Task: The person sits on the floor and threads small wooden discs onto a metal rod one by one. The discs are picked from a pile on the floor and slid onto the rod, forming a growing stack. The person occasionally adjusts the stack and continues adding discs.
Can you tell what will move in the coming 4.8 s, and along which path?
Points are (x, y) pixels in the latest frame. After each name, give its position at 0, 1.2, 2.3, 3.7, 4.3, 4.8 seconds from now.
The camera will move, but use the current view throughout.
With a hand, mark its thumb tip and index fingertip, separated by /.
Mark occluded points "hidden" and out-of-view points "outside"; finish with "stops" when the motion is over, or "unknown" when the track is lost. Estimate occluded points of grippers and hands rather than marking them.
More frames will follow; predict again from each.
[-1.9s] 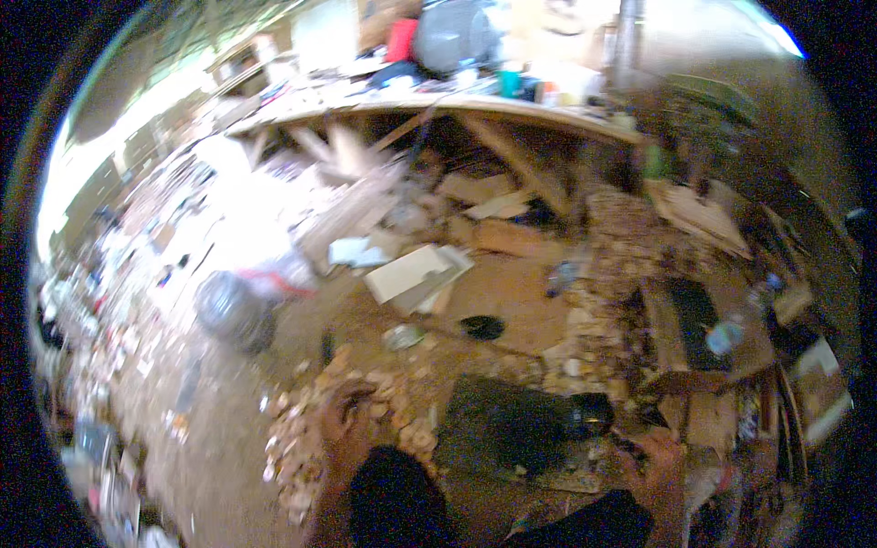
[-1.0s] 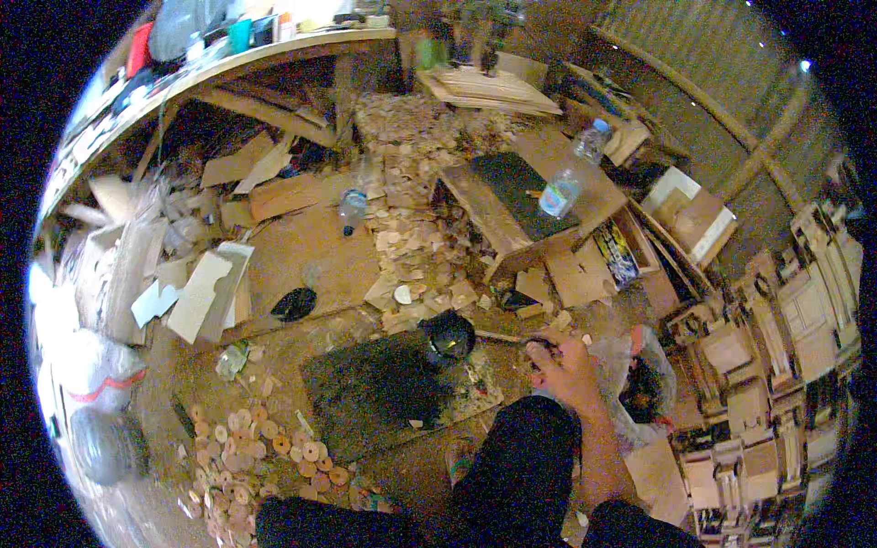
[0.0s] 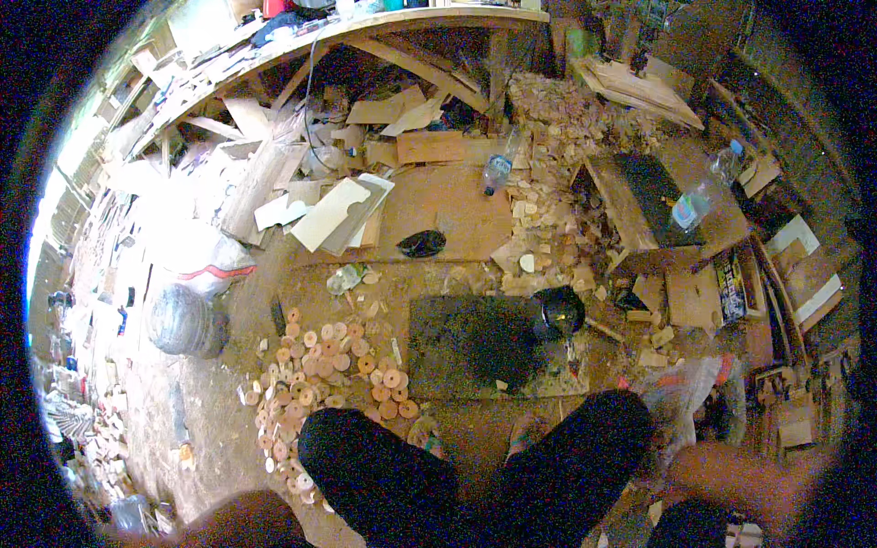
left hand: (202, 455)/(195, 417) (201, 467)/(180, 405) (324, 323)/(308, 279) (370, 312)/(373, 299) (287, 413)/(291, 408) (343, 417)/(341, 412)
right hand: (797, 374)/(795, 369) (801, 376)/(794, 343) (751, 367)/(709, 326) (641, 442)/(645, 439) (657, 381)/(663, 372) (763, 294)/(766, 267)

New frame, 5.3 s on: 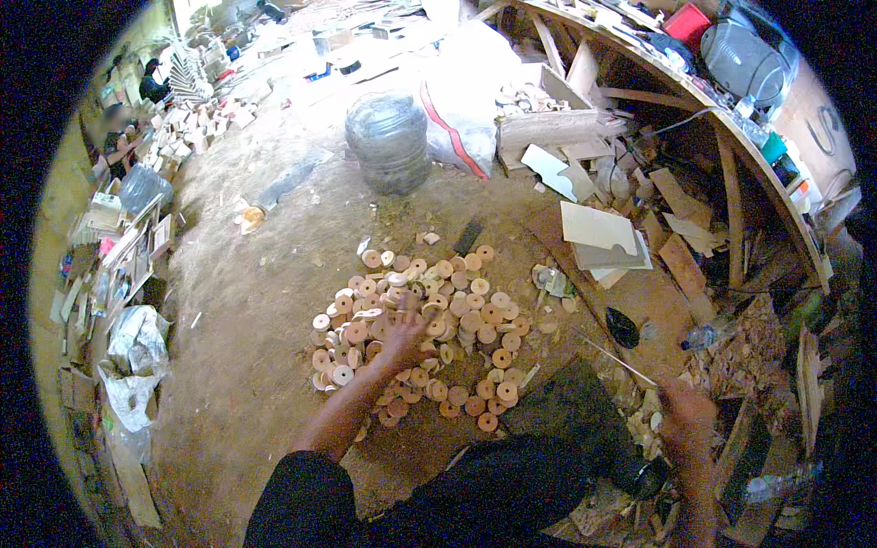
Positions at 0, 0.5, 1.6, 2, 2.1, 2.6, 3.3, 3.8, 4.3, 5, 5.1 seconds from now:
thin metal rod: (644, 378) (591, 391) (615, 386) (620, 386) (620, 384) (623, 377) (627, 378) (613, 384) (629, 381) (616, 376) (616, 377)
stack of wooden discs: hidden hidden hidden hidden hidden hidden hidden hidden (438, 315) (522, 326) (522, 328)
clear plastic bottle with blue cap: (781, 484) (761, 430) (740, 394) stops
left hand: (436, 358)/(437, 315) (434, 350)/(437, 322) (420, 315)/(424, 301) (420, 318)/(418, 306) (428, 321)/(428, 306) (429, 344)/(430, 323) (430, 360)/(430, 332) (419, 337)/(421, 326) (451, 322)/(453, 305) (526, 341)/(534, 314) (527, 342)/(535, 314)
right hand: (667, 405)/(663, 386) (603, 405)/(594, 386) (633, 403)/(629, 382) (642, 405)/(638, 390) (643, 402)/(641, 389) (645, 397)/(642, 384) (644, 395)/(643, 383) (626, 404)/(623, 384) (648, 406)/(640, 376) (642, 402)/(629, 373) (642, 402)/(628, 373)

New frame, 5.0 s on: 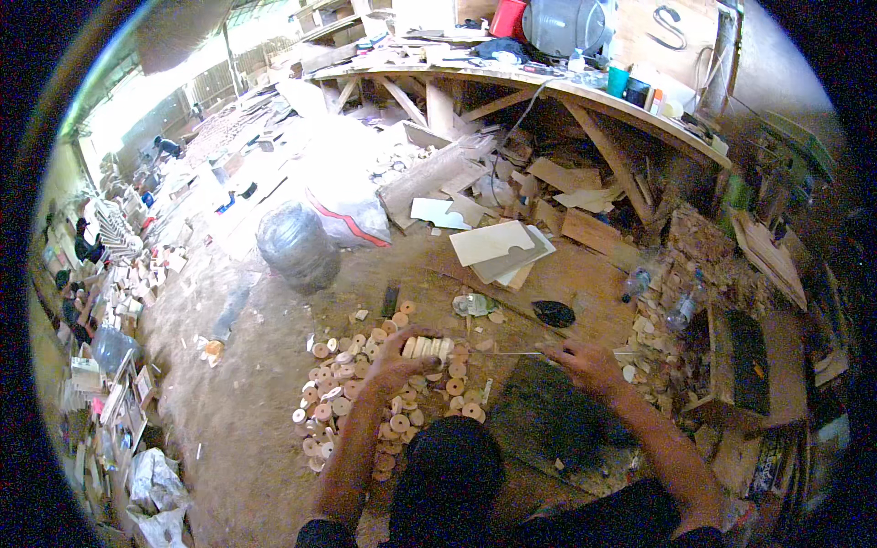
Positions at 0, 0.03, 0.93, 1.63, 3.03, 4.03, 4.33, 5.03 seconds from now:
stack of wooden discs: (428, 349) (427, 351) (437, 355) (438, 345) (468, 342) stops
left hand: (435, 359)/(434, 336) (435, 360)/(434, 336) (432, 358)/(430, 339) (410, 345)/(420, 327) (437, 338)/(438, 335) (410, 332)/(427, 314) stops

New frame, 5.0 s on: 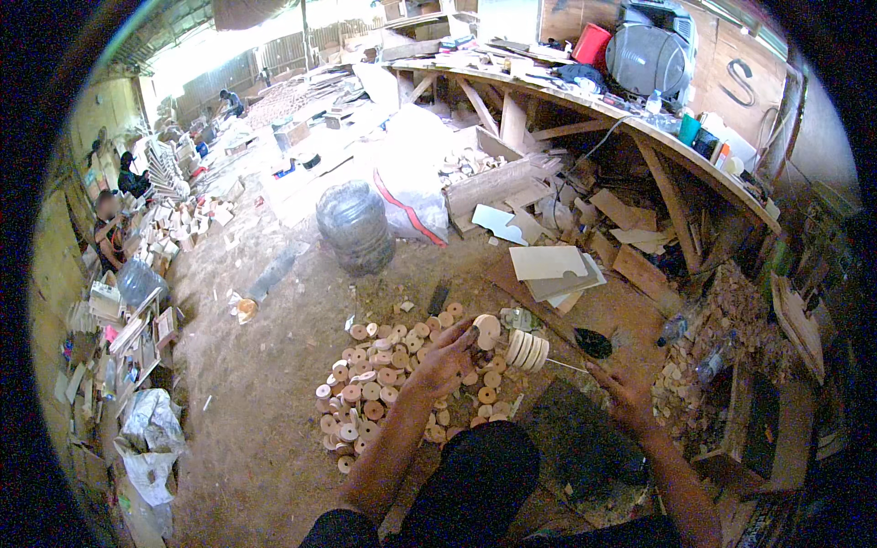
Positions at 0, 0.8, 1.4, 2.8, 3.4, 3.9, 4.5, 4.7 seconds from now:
stack of wooden discs: (519, 348) (521, 346) (521, 353) (689, 413) stops
left hand: (470, 327)/(483, 314) (470, 331)/(485, 318) (502, 355)/(500, 329) (430, 397)/(428, 386) (399, 408)/(403, 394) (410, 421)/(396, 394) (405, 421)/(398, 410) (408, 416)/(400, 407)
right hand: (617, 394)/(592, 365) (618, 397)/(593, 365) (613, 391)/(588, 365) (603, 384)/(606, 373) (599, 390)/(597, 378) (599, 394)/(599, 383) stops

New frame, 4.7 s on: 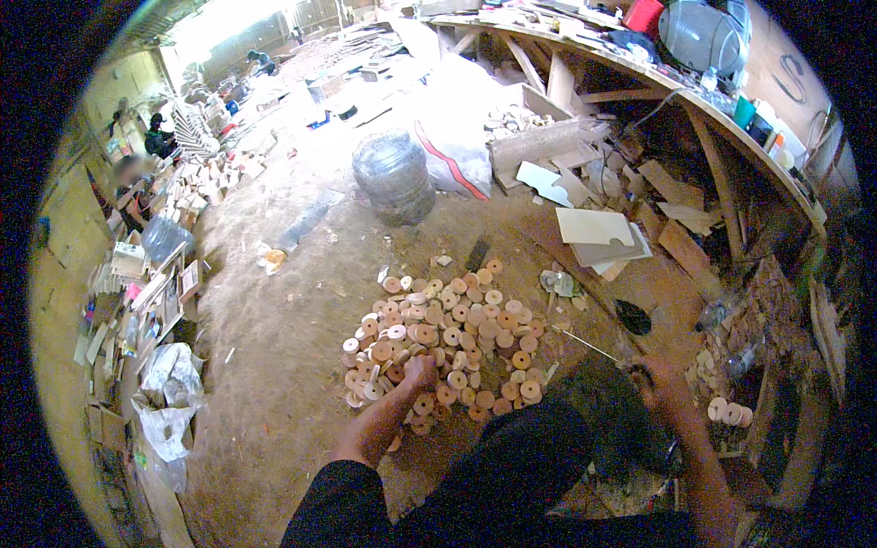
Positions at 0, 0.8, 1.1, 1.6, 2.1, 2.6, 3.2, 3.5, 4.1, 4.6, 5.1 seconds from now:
thin metal rod: (617, 362) (615, 364) (613, 366) (617, 366) (613, 366) (619, 363) (615, 361) (565, 358) (550, 369) stops
stack of wooden discs: hidden hidden hidden hidden hidden hidden (435, 361) (457, 333) (473, 345) (479, 345) (496, 346)
left hand: (436, 374)/(429, 365) (450, 369)/(443, 368) (452, 370)/(444, 369) (452, 366)/(441, 368) (447, 371)/(439, 367) (447, 370)/(441, 369) (444, 366)/(443, 352) (456, 340)/(463, 312) (475, 364)/(486, 331) (474, 354)/(481, 326) (491, 350)/(501, 324)
right hand: (637, 378)/(636, 367) (637, 382)/(633, 375) (635, 382)/(630, 376) (636, 381)/(630, 373) (635, 383)/(632, 376) (639, 380)/(634, 366) (635, 385)/(623, 360) (610, 389)/(575, 359) (591, 395)/(555, 369) (593, 397)/(557, 365) (589, 395)/(556, 360)

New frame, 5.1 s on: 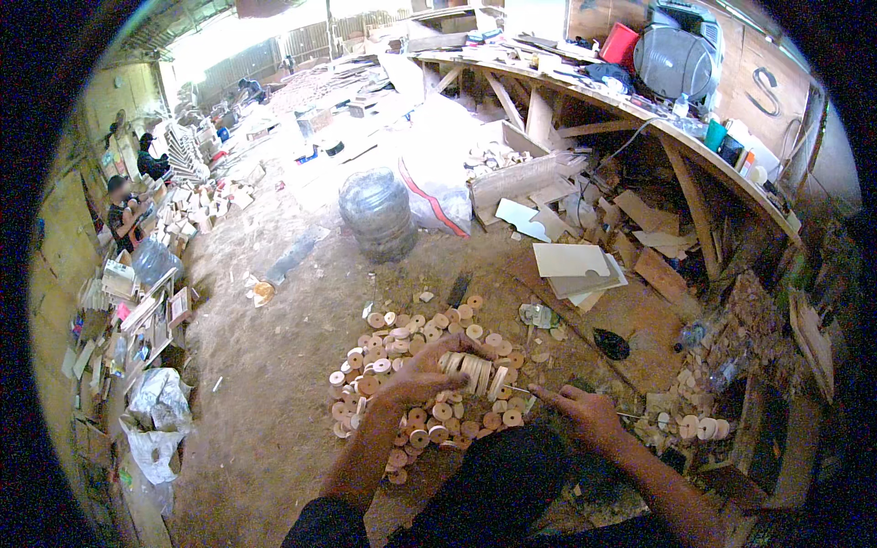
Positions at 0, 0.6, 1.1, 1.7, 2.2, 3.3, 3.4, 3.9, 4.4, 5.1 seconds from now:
thin metal rod: (528, 392) (532, 387) (533, 387) (536, 385) (539, 383) (536, 359) (537, 357) (561, 343) (577, 353) (564, 352)
stack of wooden discs: (704, 427) (702, 426) (707, 426) (708, 424) (702, 430) (699, 424) (699, 423) (701, 411) stops
stack of wooden discs: (476, 375) (484, 371) (492, 373) (492, 371) (506, 370) (549, 368) (556, 371) hidden hidden hidden
left hand: (471, 379)/(480, 355) (456, 350)/(470, 331) (474, 349)/(488, 342) (479, 339)/(488, 345) (486, 335)/(498, 339) (531, 358)/(549, 336) (532, 354)/(550, 333) (523, 333)/(543, 318) (445, 427)/(438, 413) (447, 428)/(438, 411)
right hand: (568, 418)/(533, 387) (575, 409)/(538, 381) (575, 409)/(540, 381) (578, 408)/(543, 379) (576, 406)/(546, 377) (558, 404)/(549, 378) (567, 404)/(562, 381) (602, 387)/(605, 368) stops

